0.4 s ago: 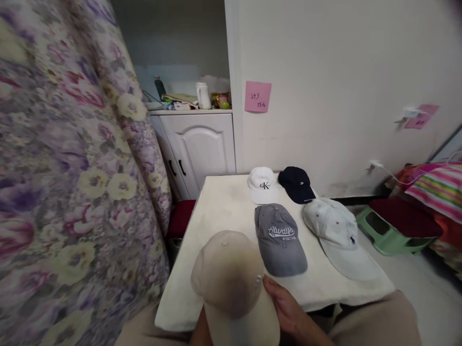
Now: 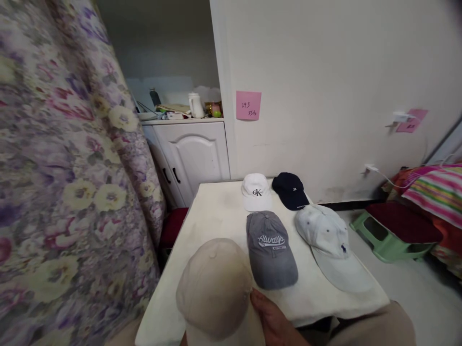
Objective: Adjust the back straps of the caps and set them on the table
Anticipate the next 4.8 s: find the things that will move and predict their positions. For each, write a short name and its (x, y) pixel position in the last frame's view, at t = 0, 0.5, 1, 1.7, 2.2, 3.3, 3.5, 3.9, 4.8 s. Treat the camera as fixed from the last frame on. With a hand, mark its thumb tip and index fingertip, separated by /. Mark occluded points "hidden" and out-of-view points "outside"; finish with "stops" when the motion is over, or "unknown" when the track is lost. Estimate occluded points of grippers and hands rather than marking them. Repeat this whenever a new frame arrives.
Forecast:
beige baseball cap: (218, 296) (225, 302) (230, 301) (224, 307) (225, 309) (224, 206) stops
right hand: (253, 296)/(239, 290) (255, 291)/(245, 285) (255, 294)/(248, 283) (256, 278)/(249, 272) (255, 274)/(251, 269) (246, 301)/(243, 303) (247, 302)/(242, 304) (249, 303)/(244, 302) (251, 303)/(247, 302)

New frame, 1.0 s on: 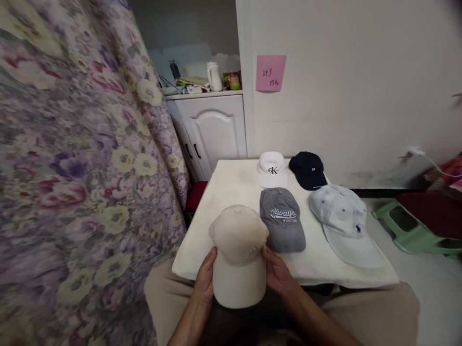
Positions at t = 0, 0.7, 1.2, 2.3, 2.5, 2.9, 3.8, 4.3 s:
beige baseball cap: (239, 253) (234, 257) (234, 257) (237, 179) stops
right hand: (261, 252)/(255, 243) (263, 240)/(257, 236) (262, 237)/(259, 233) (253, 256)/(251, 258) (254, 257)/(249, 258) (255, 257)/(251, 257) (257, 257)/(253, 257) (259, 259)/(254, 259)

